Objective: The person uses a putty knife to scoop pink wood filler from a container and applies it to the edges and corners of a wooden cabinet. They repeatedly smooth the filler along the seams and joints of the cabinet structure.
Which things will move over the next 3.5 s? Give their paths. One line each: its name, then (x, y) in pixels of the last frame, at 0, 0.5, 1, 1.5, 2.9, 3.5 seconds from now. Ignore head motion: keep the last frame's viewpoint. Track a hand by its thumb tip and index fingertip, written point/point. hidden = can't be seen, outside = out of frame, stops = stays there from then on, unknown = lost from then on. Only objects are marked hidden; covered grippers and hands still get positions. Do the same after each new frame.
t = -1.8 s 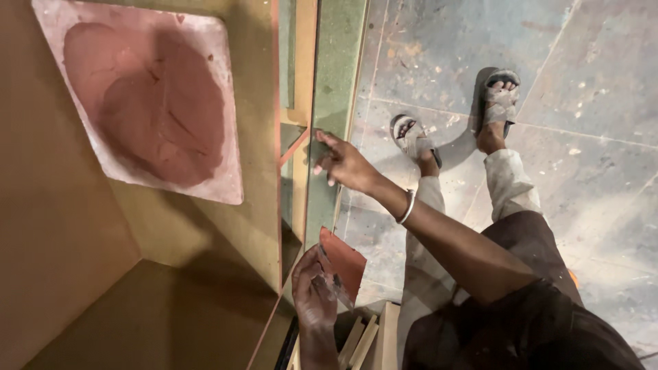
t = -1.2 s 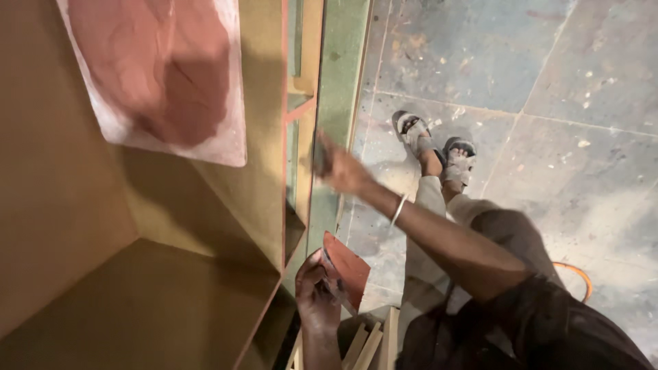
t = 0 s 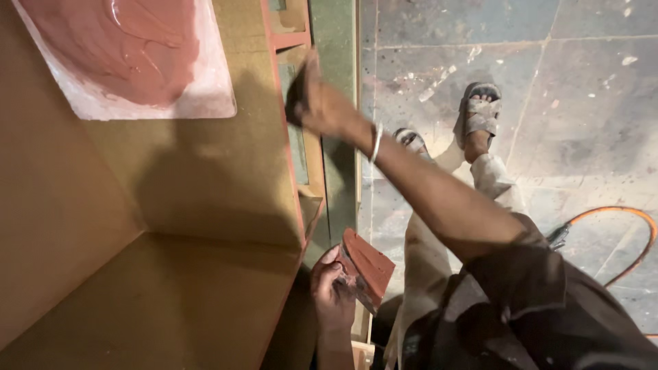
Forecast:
flat metal putty scraper: (367, 267) (363, 265) (357, 269) (365, 283) hidden hidden
right hand: (299, 105)/(316, 55) (320, 106)/(319, 63) (312, 101)/(326, 38) (377, 263)/(324, 230) unknown

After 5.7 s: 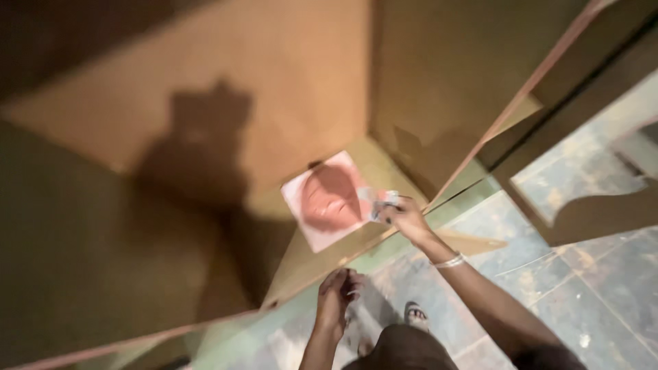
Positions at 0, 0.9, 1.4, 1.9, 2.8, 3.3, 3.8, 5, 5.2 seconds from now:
flat metal putty scraper: (373, 203) (550, 48) outside (601, 62) (457, 201) (444, 217) (447, 208) (454, 215) (436, 223)
left hand: (343, 272)/(353, 273) (498, 203)/(513, 198) (516, 203)/(529, 200) (499, 205)/(512, 203) (451, 253)/(461, 253) (429, 262)/(437, 265) (431, 265)/(438, 270) (417, 289)/(421, 294) (410, 295)/(413, 300)

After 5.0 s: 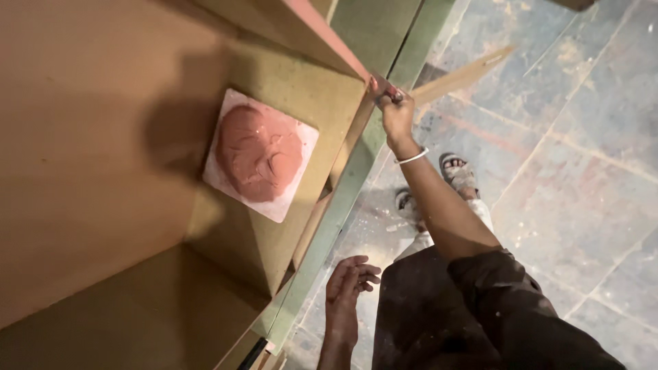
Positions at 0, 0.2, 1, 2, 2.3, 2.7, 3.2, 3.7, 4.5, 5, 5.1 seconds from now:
flat metal putty scraper: (385, 90) (361, 124) (302, 240) (307, 293) (275, 343) outside hidden hidden (333, 302) (350, 221) (355, 217)
left hand: (353, 265)/(365, 260) (349, 273)/(361, 267) outside outside outside outside outside outside outside (342, 361)/(351, 350) (344, 356)/(353, 345)
right hand: (382, 100)/(376, 90) (360, 128)/(354, 117) (300, 242)/(295, 234) (310, 294)/(310, 294) (278, 343)/(271, 336) outside unknown

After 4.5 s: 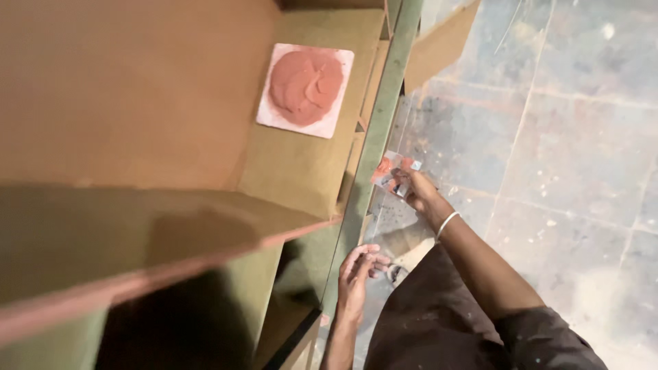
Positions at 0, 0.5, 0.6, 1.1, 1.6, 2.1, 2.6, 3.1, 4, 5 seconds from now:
flat metal putty scraper: (395, 173) (389, 133) (393, 129) (390, 122) (346, 43) (338, 33) (323, 69) (335, 52) (338, 53) (334, 49)
left hand: (371, 254)/(376, 248) (418, 179)/(421, 183) (419, 175)/(422, 180) (435, 151)/(438, 154) (408, 130)/(412, 128) (380, 135)/(384, 133) (383, 118)/(386, 113) (388, 111)/(401, 115) (397, 81)/(385, 74) (413, 100)/(409, 99)
right hand: (400, 168)/(396, 168) (391, 134)/(386, 134) (393, 130)/(388, 130) (395, 120)/(393, 121) (363, 53)/(348, 44) (344, 49)/(348, 44) (316, 75)/(319, 65) (341, 60)/(331, 59) (341, 56)/(337, 55) (341, 53)/(340, 52)

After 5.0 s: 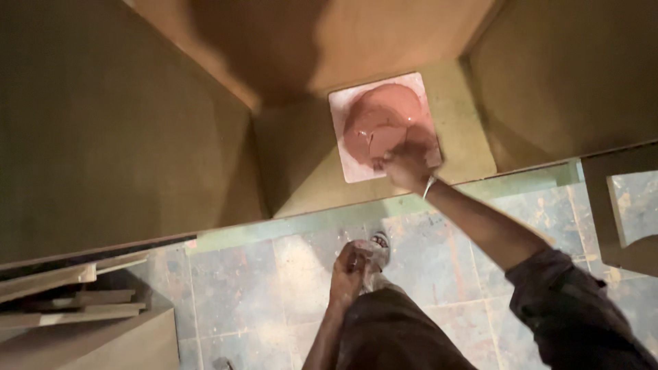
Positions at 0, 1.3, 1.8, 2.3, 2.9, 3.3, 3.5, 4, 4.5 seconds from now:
flat metal putty scraper: (385, 156) outside outside outside outside outside outside outside hidden
cabinet door with wavy cutout: (625, 236) outside outside outside stops
left hand: (364, 255)/(366, 249) outside outside outside outside outside outside outside unknown
right hand: (384, 164)/(386, 162) outside outside unknown

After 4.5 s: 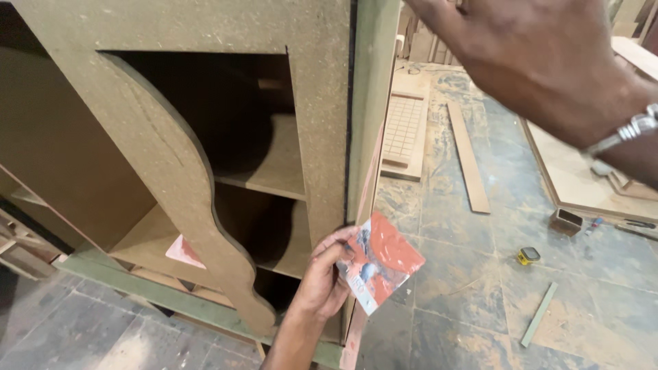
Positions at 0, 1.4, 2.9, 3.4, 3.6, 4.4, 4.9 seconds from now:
flat metal putty scraper: (378, 261) (357, 254) (349, 271) (355, 274) (349, 276) (354, 283) (344, 285)
left hand: (348, 252)/(362, 230) (328, 243)/(343, 224) (319, 273)/(329, 249) (325, 273)/(335, 250) (321, 275)/(330, 253) (328, 282)/(339, 260) (318, 287)/(327, 263)
right hand: (443, 11)/outside outside (399, 27)/(367, 8) (397, 55)/(383, 51) (390, 42)/(365, 26) (390, 60)/(385, 42) (374, 134)/(337, 121)

